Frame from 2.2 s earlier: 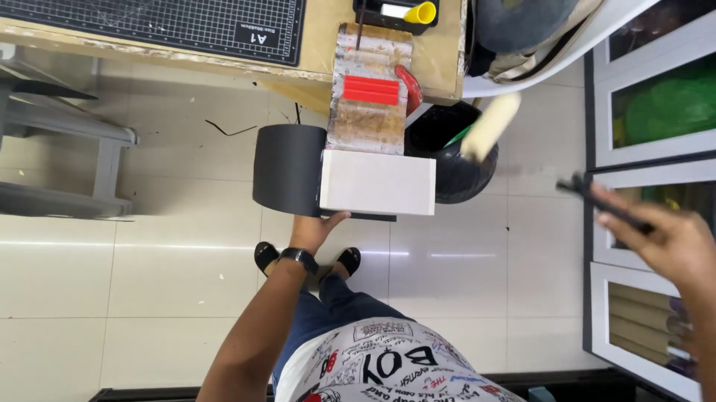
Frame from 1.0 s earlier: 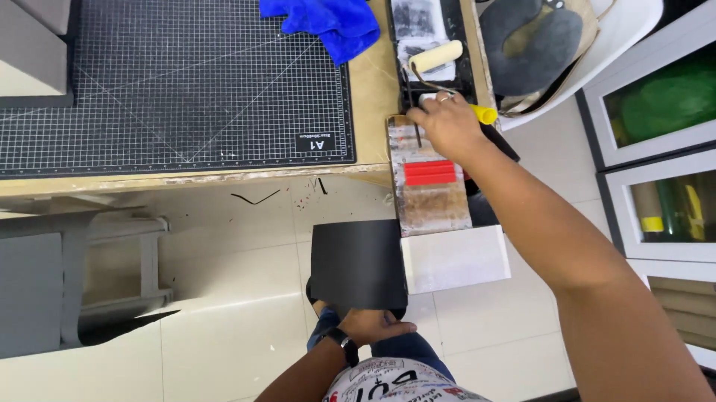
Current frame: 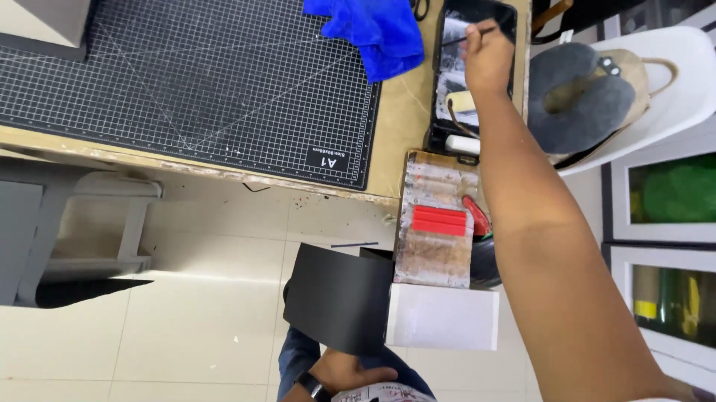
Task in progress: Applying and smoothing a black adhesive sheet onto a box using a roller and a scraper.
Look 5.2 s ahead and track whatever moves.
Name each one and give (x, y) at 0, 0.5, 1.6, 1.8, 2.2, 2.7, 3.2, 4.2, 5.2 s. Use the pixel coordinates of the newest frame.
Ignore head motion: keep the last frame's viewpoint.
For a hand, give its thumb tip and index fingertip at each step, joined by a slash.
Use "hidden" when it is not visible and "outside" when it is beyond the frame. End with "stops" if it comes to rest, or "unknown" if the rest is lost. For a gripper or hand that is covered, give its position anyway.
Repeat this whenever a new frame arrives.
thin glue brush: (465, 37) (472, 44) (404, 326) (358, 325) (328, 314) (327, 309) (334, 308) (486, 134) (442, 167)
black sheet: (338, 299) (338, 301) (336, 283) (335, 280) (340, 265) (342, 267) (330, 280) (318, 292) (389, 324)
left hand: (395, 372)/(376, 339) (395, 370)/(381, 345) (355, 309)/(357, 300) (356, 304)/(360, 296) (363, 299)/(369, 294) (365, 298)/(372, 295) (354, 306)/(359, 298) (351, 333)/(352, 310) (416, 385)/(420, 335)
right hand: (474, 27)/(468, 36) (473, 34)/(469, 43) (380, 328)/(388, 325) (352, 332)/(359, 323) (331, 332)/(338, 312) (334, 330)/(342, 315) (335, 325)/(345, 312) (523, 123)/(506, 137) (510, 385)/(480, 335)

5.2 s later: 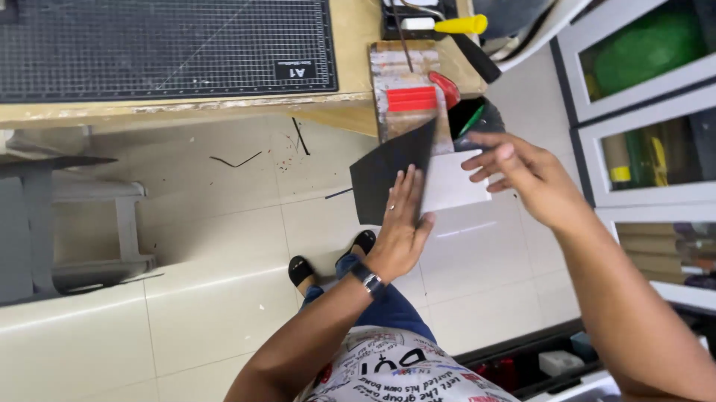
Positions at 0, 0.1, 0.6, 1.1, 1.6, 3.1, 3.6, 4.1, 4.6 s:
black sheet: (392, 173) (436, 166) (460, 172) (449, 177) (449, 178) (426, 184) (439, 193) (402, 180) (402, 180)
red plastic scraper: (411, 99) (411, 99) (411, 99) (411, 99) (411, 99) (403, 96) (427, 198) (499, 185) (479, 183)
left hand: (429, 216)/(421, 173) (445, 217)/(444, 170) (456, 229)/(445, 173) (413, 221)/(384, 184) (416, 220)/(387, 182) (376, 194)/(368, 181) (350, 177)/(354, 190) (355, 199)/(312, 175) (453, 212)/(456, 174)
right hand: (501, 143)/(471, 142) (525, 137)/(489, 165) (527, 180)/(528, 178) (494, 181)/(505, 182) (494, 181)/(506, 181) (409, 113)/(410, 83) (425, 203)/(422, 193) (508, 177)/(502, 176) (478, 190)/(480, 173)

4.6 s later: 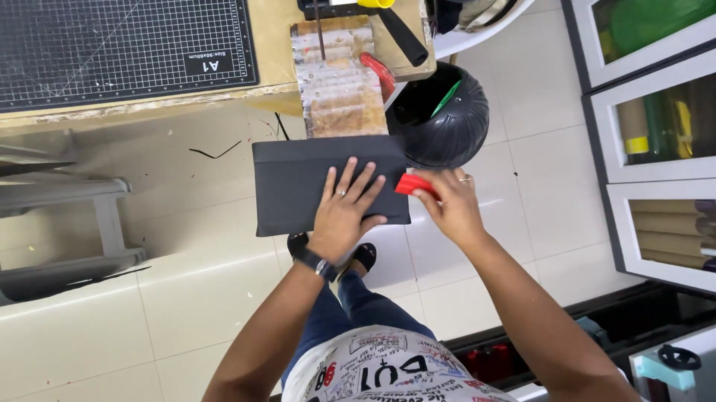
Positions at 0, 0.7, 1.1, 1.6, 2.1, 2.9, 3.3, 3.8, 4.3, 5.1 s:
red plastic scraper: (414, 185) (407, 196) (409, 199) (403, 192) (405, 138) (398, 145) (405, 141) (404, 196) (415, 198) (402, 206)
right hand: (413, 193)/(414, 174) (412, 202)/(408, 187) (419, 202)/(411, 190) (411, 196)/(406, 184) (410, 144)/(410, 130) (403, 150)/(403, 140) (409, 146)/(410, 135) (413, 199)/(409, 192) (421, 203)/(419, 194) (408, 207)/(406, 199)

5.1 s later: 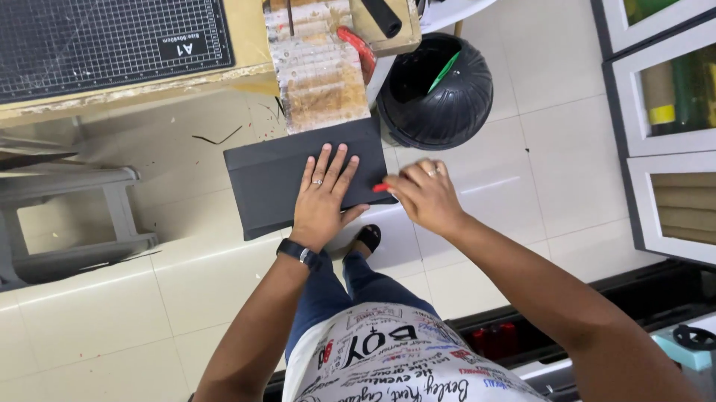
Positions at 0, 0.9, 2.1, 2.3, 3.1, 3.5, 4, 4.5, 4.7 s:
black sheet: (304, 179) (306, 180) (310, 176) (308, 174) (365, 157) (363, 155) (356, 152) (354, 155) (351, 153)
red plastic scraper: (383, 188) (362, 136) (415, 174) (394, 180) (308, 196) (286, 166) (297, 215) (292, 203) (297, 192)
left hand: (368, 206)/(357, 157) (367, 209)/(357, 160) (303, 201)/(272, 171) (280, 192)/(244, 169) (305, 164)/(293, 155) (304, 148)/(292, 143) (304, 144)/(290, 139) (303, 138)/(287, 133) (302, 136)/(287, 134)
right hand: (388, 188)/(386, 181) (372, 136)/(366, 127) (416, 155)/(403, 155) (398, 163)/(387, 157) (312, 201)/(309, 187) (290, 169)/(291, 158) (303, 214)/(304, 208) (297, 204)/(297, 197) (299, 198)/(300, 186)

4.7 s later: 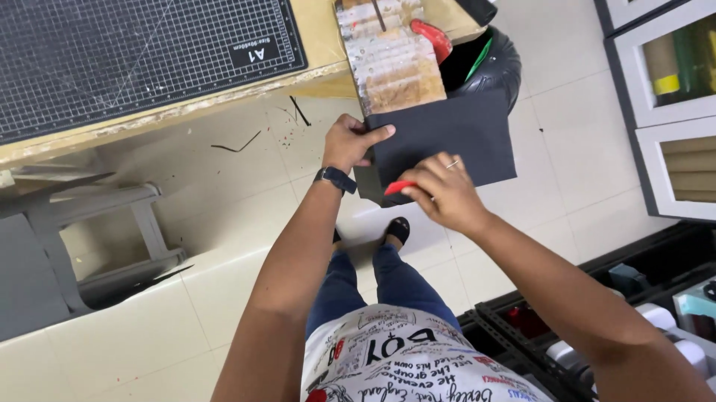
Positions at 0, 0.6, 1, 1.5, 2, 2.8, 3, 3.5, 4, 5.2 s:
black sheet: (440, 143) (439, 143) (441, 141) (426, 144) (437, 139) (441, 139) (442, 134) (442, 134) (450, 136) (410, 169)
red plastic scraper: (399, 186) (382, 181) (383, 181) (481, 129) (432, 161) (378, 201) (399, 176) (406, 163) (515, 182) (503, 200)
left hand: (393, 131)/(365, 131) (355, 103)/(363, 129) (348, 114)/(363, 132) (377, 147)/(366, 135) (385, 143)/(364, 135) (387, 142)/(363, 133) (388, 141)/(364, 134) (388, 141)/(363, 134) (404, 147)/(409, 129) (467, 164)/(469, 149)
right hand: (403, 192)/(401, 181) (390, 177)/(390, 170) (392, 180)/(391, 173) (478, 136)/(496, 123) (431, 173)/(449, 171) (377, 211)/(382, 193) (400, 187)/(409, 162) (408, 176)/(414, 156) (506, 189)/(523, 169) (495, 206)/(499, 177)

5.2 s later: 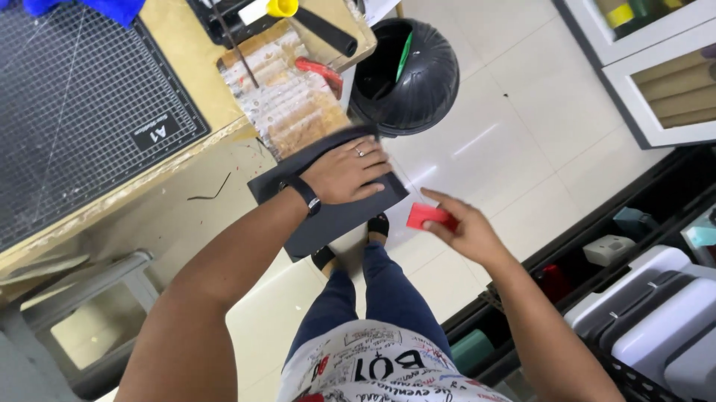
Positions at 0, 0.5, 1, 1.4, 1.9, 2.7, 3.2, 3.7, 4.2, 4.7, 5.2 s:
black sheet: (333, 207) (332, 201) (334, 202) (335, 203) (340, 203) (319, 185) (319, 188) (318, 183) (328, 180) (323, 191) (349, 171)
red plastic scraper: (428, 218) (408, 215) (380, 184) (381, 185) (425, 183) (376, 180) (354, 156) (353, 176) (357, 202) (421, 175) (362, 197)
left hand: (388, 189)/(389, 171) (385, 174)/(374, 152) (386, 144)/(371, 141) (384, 139)/(367, 141) (388, 145)/(371, 142) (359, 219)/(347, 178) (358, 220)/(346, 181) (356, 221)/(340, 182) (350, 221)/(336, 185) (327, 246)/(288, 204) (350, 223)/(284, 200)
right hand: (422, 226)/(420, 195) (408, 225)/(400, 187) (388, 182)/(383, 175) (389, 185)/(385, 179) (421, 195)/(423, 175) (388, 179)/(374, 171) (361, 156)/(350, 147) (358, 183)/(353, 164) (360, 209)/(362, 189) (417, 182)/(432, 161) (367, 206)/(372, 178)

